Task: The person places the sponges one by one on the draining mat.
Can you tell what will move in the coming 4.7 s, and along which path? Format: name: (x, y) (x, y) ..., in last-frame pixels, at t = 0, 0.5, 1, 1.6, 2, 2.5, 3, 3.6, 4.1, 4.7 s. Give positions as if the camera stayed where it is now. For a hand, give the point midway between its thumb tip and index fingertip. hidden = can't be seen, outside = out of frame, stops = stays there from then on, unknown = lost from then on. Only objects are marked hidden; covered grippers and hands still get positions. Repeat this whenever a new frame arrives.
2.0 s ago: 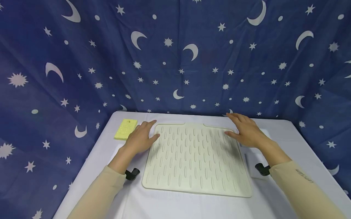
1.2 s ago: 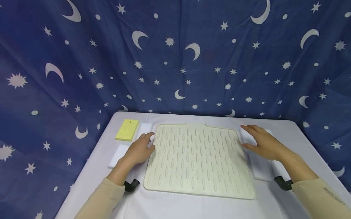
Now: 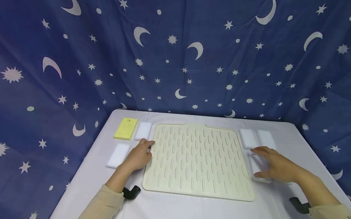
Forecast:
white rectangular sponge: (259, 168) (259, 168) (260, 167) (259, 165) (258, 162) (255, 157) (251, 152) (248, 148) (243, 145) (237, 143)
right hand: (251, 162) (251, 169) (251, 169) (251, 166) (250, 163) (248, 158) (244, 155) (241, 150) (236, 146) (232, 143)

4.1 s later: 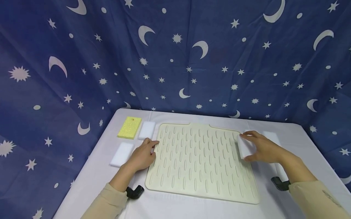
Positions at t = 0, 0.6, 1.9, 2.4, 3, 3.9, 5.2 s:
white rectangular sponge: (248, 147) (242, 144) (235, 141) stops
right hand: (241, 148) (236, 144) (228, 141) (228, 140) (228, 141) (236, 141) (246, 140)

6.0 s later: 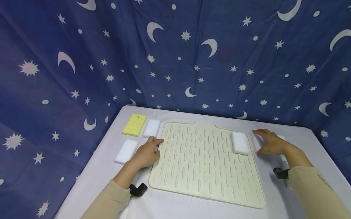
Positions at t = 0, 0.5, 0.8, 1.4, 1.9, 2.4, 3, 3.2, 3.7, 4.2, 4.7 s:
white rectangular sponge: (259, 142) (259, 143) (260, 143) (260, 145) (260, 147) (259, 149) (257, 153) (256, 155) (254, 159) (253, 163) (250, 167)

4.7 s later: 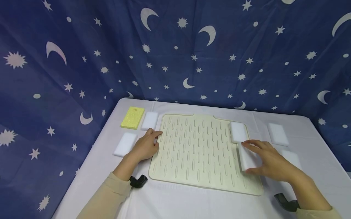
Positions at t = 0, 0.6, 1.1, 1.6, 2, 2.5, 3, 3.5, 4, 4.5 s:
right hand: (242, 157) (238, 161) (237, 161) (237, 161) (237, 161) (237, 161) (242, 158) (252, 152) (259, 150) (266, 152)

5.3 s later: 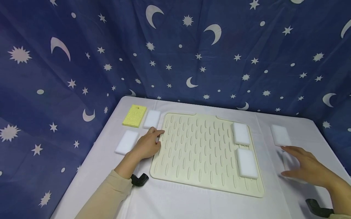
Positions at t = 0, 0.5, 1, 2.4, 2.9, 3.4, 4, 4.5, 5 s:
white rectangular sponge: (292, 165) (292, 165) (293, 166) (288, 164) (284, 161) (279, 158) (272, 155) (265, 153) (258, 153)
right hand: (280, 159) (284, 164) (285, 164) (279, 162) (275, 160) (271, 158) (264, 155) (258, 154) (250, 153)

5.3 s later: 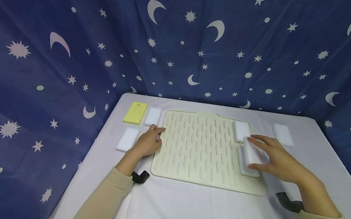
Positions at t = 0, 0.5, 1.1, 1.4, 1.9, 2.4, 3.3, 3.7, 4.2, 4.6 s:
white rectangular sponge: (255, 151) (247, 153) (238, 155) (234, 156) (230, 156) (227, 157) stops
right hand: (247, 152) (239, 153) (229, 155) (227, 155) (223, 156) (220, 157) unknown

